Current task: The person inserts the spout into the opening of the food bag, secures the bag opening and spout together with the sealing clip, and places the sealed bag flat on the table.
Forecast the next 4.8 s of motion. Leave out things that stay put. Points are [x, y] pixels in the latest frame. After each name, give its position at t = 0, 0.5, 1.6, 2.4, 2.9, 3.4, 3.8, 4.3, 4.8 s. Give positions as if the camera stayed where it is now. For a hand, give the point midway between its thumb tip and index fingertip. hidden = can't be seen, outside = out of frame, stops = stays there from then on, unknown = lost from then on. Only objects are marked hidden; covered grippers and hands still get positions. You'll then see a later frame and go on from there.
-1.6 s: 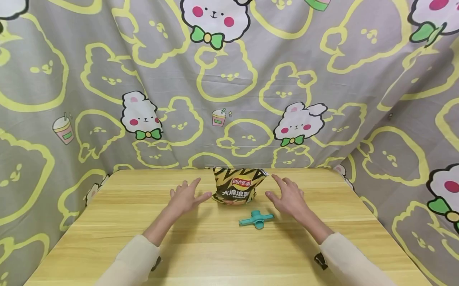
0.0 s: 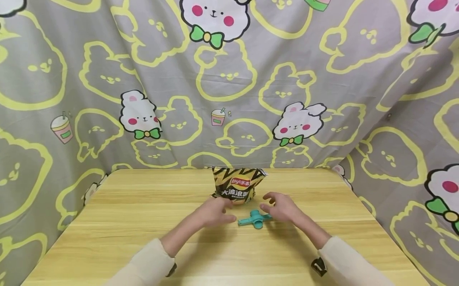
teal spout with cap: [256, 219] [256, 219] [256, 219] [255, 219] [254, 217] [251, 213] stops
teal sealing clip: [255, 220] [255, 220] [256, 220] [254, 219] [253, 217] stops
left hand: [235, 215] [244, 217] [245, 221] [243, 218] [242, 218] [241, 216] stops
right hand: [263, 204] [263, 207] [263, 212] [265, 220] [265, 219] [262, 216] [260, 215] [252, 210] [249, 209]

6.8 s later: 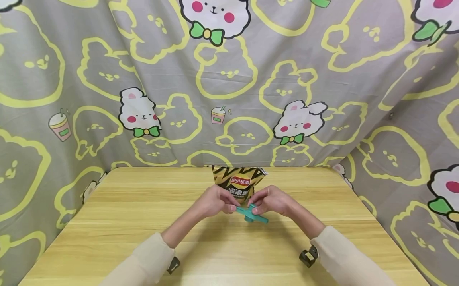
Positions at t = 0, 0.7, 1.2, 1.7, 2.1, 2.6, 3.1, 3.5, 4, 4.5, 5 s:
teal sealing clip: [252, 215] [252, 216] [252, 217] [250, 216] [245, 217] stops
left hand: [237, 210] [237, 211] [239, 214] [238, 213] [234, 215] [231, 222] [230, 223] [230, 221] [233, 211] [242, 191] [249, 166]
right hand: [251, 211] [250, 210] [250, 211] [250, 208] [250, 204] [252, 204] stops

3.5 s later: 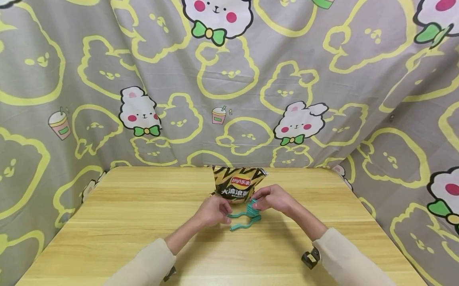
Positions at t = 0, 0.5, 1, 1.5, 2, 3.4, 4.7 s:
teal spout with cap: [252, 209] [253, 209] [253, 208] [254, 208] [254, 206] [261, 192] [267, 169]
left hand: [230, 221] [234, 211] [243, 192] [250, 166] [248, 165] [246, 169] [246, 169]
right hand: [253, 204] [252, 204] [253, 202] [253, 201] [253, 201] [261, 187] [268, 167]

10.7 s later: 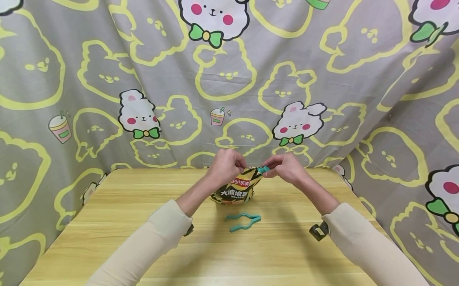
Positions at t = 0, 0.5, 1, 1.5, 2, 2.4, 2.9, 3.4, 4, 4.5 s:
teal sealing clip: [245, 221] [245, 221] [245, 221] [245, 221] [245, 221] [245, 221] [243, 220] [243, 221] [243, 221] [249, 212]
right hand: [264, 171] [264, 171] [265, 171] [271, 176] [268, 195] [259, 212] [253, 222] [253, 225] [254, 225] [260, 217]

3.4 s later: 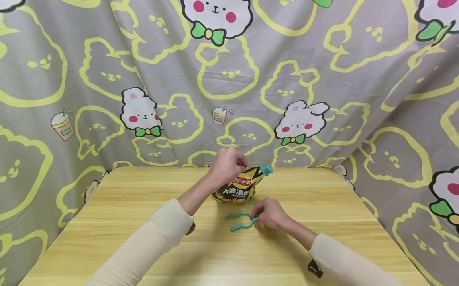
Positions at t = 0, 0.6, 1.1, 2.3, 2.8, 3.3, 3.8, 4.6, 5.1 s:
teal sealing clip: [245, 220] [245, 220] [251, 212] [276, 188] [278, 183] [271, 180] [266, 175] [260, 170] [259, 169]
right hand: [255, 224] [255, 224] [261, 217] [286, 196] [289, 192] [281, 188] [275, 185] [270, 182] [270, 181]

